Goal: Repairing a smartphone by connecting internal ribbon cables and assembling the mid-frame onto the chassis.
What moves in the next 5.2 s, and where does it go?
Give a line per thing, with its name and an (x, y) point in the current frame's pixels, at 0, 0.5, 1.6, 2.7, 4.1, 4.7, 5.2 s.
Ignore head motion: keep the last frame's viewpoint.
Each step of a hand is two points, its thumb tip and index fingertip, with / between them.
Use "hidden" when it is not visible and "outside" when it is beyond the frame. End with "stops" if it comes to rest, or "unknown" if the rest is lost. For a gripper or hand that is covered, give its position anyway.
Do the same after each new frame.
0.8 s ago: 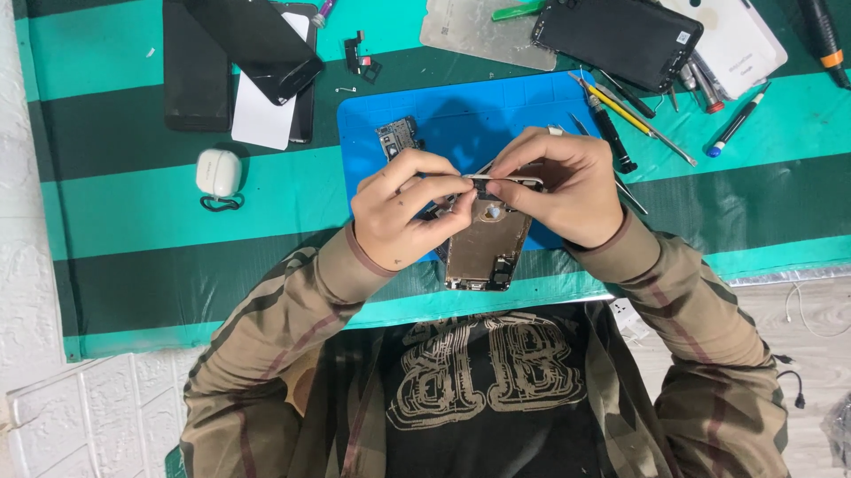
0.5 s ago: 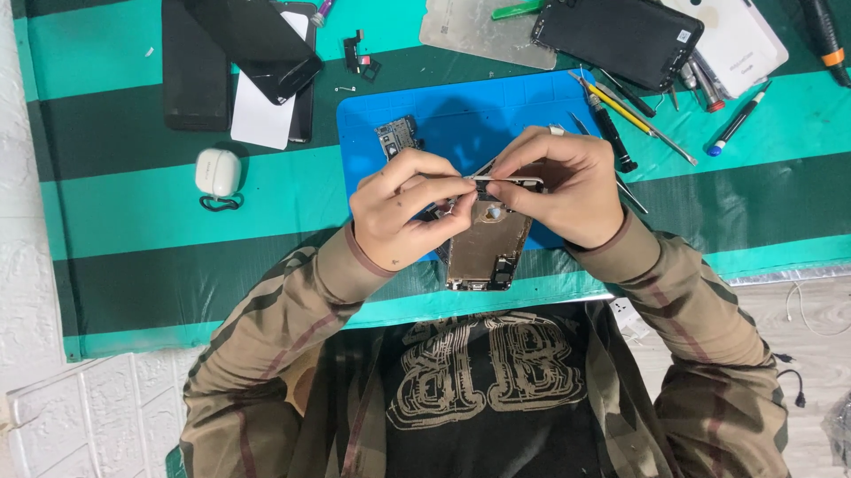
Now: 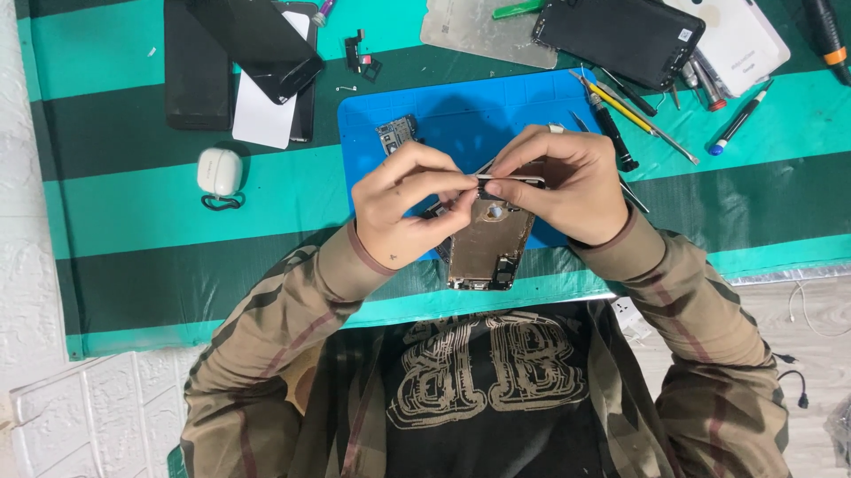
left hand: (465, 181)/(477, 183) (470, 183)/(471, 170) (467, 191)/(472, 184) (468, 199)/(465, 196) (458, 184)/(466, 171) stops
right hand: (488, 184)/(494, 172) (485, 189)/(496, 174) (484, 197)/(490, 184) (474, 196)/(489, 189) (478, 187)/(490, 164) (494, 187)/(496, 170) (479, 194)/(497, 181)

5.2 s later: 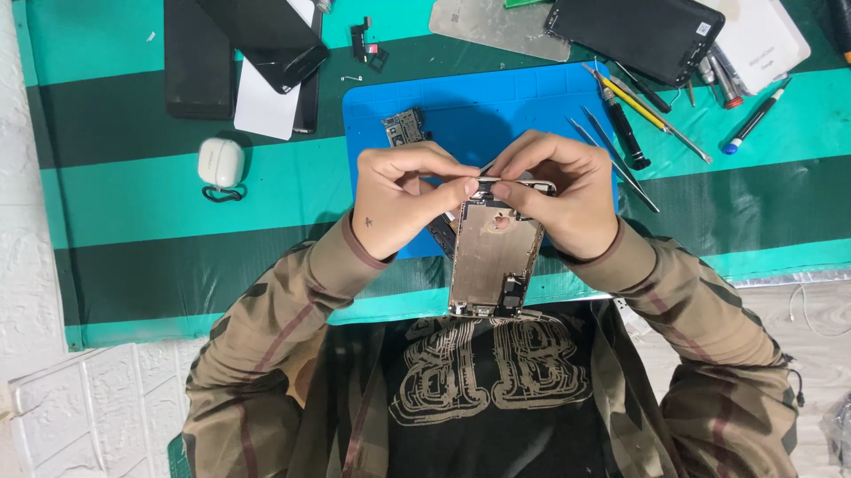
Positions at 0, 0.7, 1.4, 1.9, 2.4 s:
open metal smartphone chassis: (496, 248) (499, 240) (486, 240) (490, 237) (485, 232)
left hand: (471, 181)/(475, 170) (476, 189)/(484, 168) (482, 194)/(486, 182) (484, 191)/(486, 170) (465, 171)/(460, 163)
right hand: (487, 190)/(506, 178) (493, 181)/(515, 178) (489, 193)/(513, 191) (489, 184)/(512, 185) (523, 155)/(515, 151)

